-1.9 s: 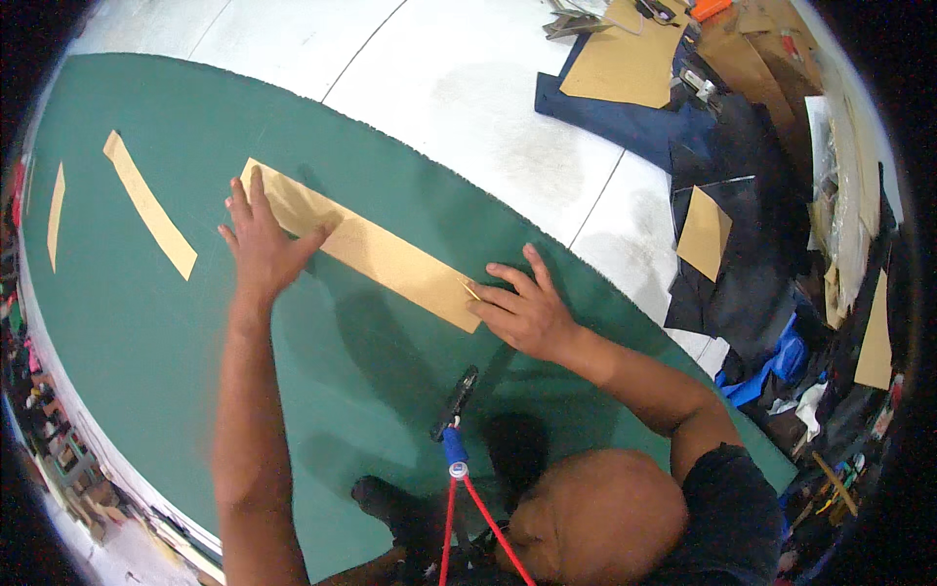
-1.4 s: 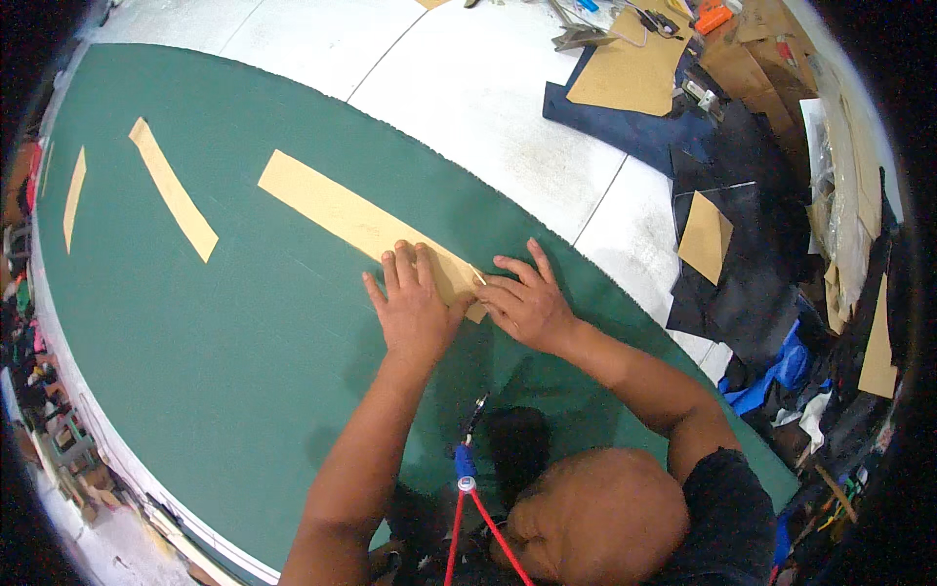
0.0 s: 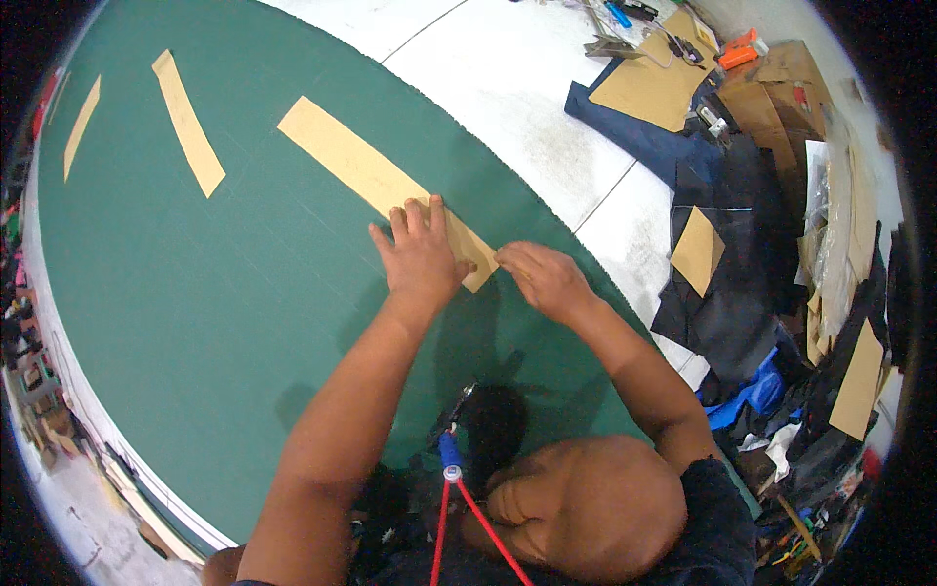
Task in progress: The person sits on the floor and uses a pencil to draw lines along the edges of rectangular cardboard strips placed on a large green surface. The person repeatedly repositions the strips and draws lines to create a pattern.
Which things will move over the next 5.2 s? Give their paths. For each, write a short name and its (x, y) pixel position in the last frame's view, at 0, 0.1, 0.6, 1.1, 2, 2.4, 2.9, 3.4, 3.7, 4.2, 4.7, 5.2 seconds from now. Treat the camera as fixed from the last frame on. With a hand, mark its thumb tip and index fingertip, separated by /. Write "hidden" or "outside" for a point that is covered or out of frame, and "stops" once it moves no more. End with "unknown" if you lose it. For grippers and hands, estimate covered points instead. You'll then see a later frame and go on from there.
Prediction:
wide rectangular cardboard strip: (389, 190) (389, 190) (391, 190) (358, 174) (428, 158) (417, 157) stops
thin yellow pencil: (502, 261) (509, 266) (521, 262) (537, 274) (540, 238) (530, 231) (528, 231) (526, 227) (527, 232) (524, 229) (532, 238) (406, 75)
left hand: (466, 268)/(432, 197) (466, 269)/(433, 197) (447, 250)/(416, 184) (399, 204)/(353, 198) (420, 160)/(379, 125) (372, 137)/(337, 108) (366, 140)/(327, 111) (367, 140)/(322, 111) (377, 152)/(322, 105) (382, 155)/(328, 105) (392, 165)/(347, 99) (395, 167)/(346, 95)
right hand: (510, 272)/(503, 258) (514, 277)/(507, 263) (524, 269)/(520, 261) (526, 283)/(522, 273) (529, 257)/(525, 240) (522, 254)/(516, 238) (523, 252)/(514, 237) (517, 251)/(511, 230) (517, 250)/(510, 230) (513, 249)/(508, 233) (521, 249)/(517, 227) (407, 78)/(402, 77)

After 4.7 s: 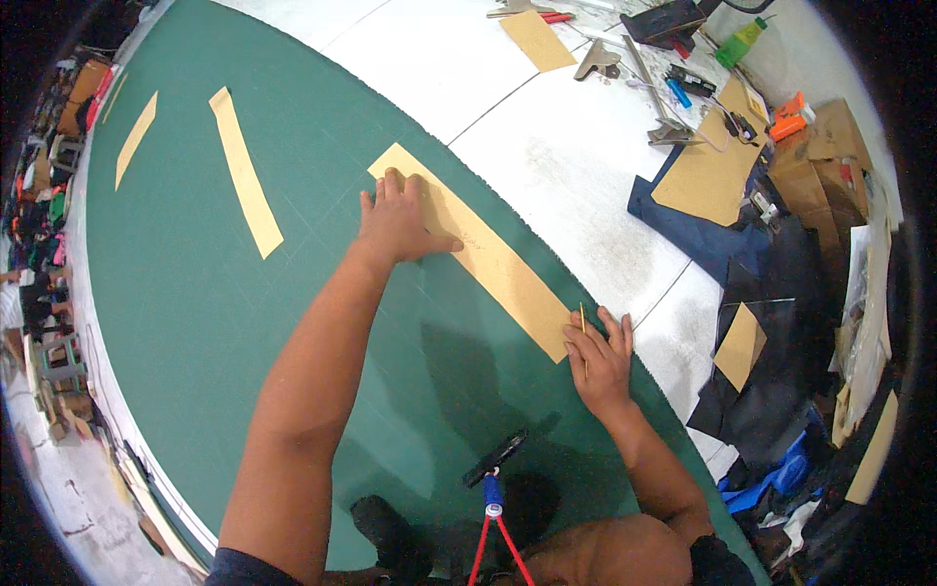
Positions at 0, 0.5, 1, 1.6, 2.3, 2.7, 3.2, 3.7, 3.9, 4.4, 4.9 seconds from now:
thin yellow pencil: (584, 337) (471, 162) (414, 130) (481, 202) (563, 303) (553, 307) (568, 273) hidden hidden hidden hidden
left hand: (454, 252)/(411, 175) (456, 254)/(410, 172) (460, 255)/(413, 173) (452, 255)/(414, 169) (446, 255)/(415, 166) (472, 257)/(451, 180) (547, 325)/(525, 279) (554, 337)/(521, 268) (557, 335)/(521, 266) (558, 333)/(520, 261) (541, 335)/(507, 262)
right hand: (573, 347)/(571, 325) (474, 167)/(468, 163) (405, 138)/(405, 135) (478, 223)/(473, 216) (558, 315)/(550, 291) (553, 325)/(544, 307) (565, 285)/(558, 266) (523, 258)/(515, 247) (541, 286)/(531, 272) (591, 339)/(584, 327) (558, 293)/(562, 259)

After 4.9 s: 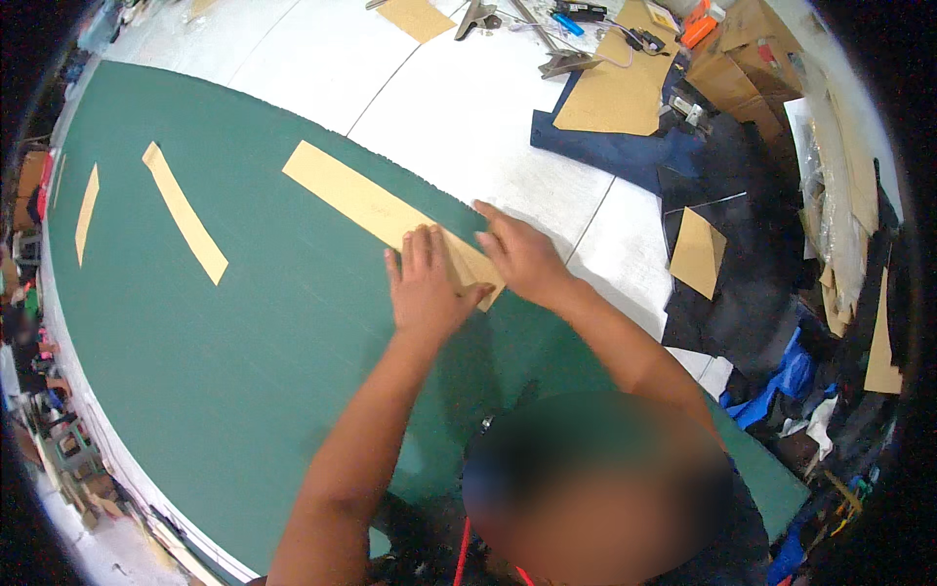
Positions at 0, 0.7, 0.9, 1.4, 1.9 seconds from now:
left hand: (479, 288)/(426, 225) (175, 442)/(152, 414) (258, 467)/(233, 449) (309, 280)/(280, 245) (309, 282)/(276, 244)
right hand: (478, 240)/(475, 208) (408, 260)/(402, 216) (496, 237)/(497, 228) (705, 114)/(711, 112) (605, 15)/(613, 16)

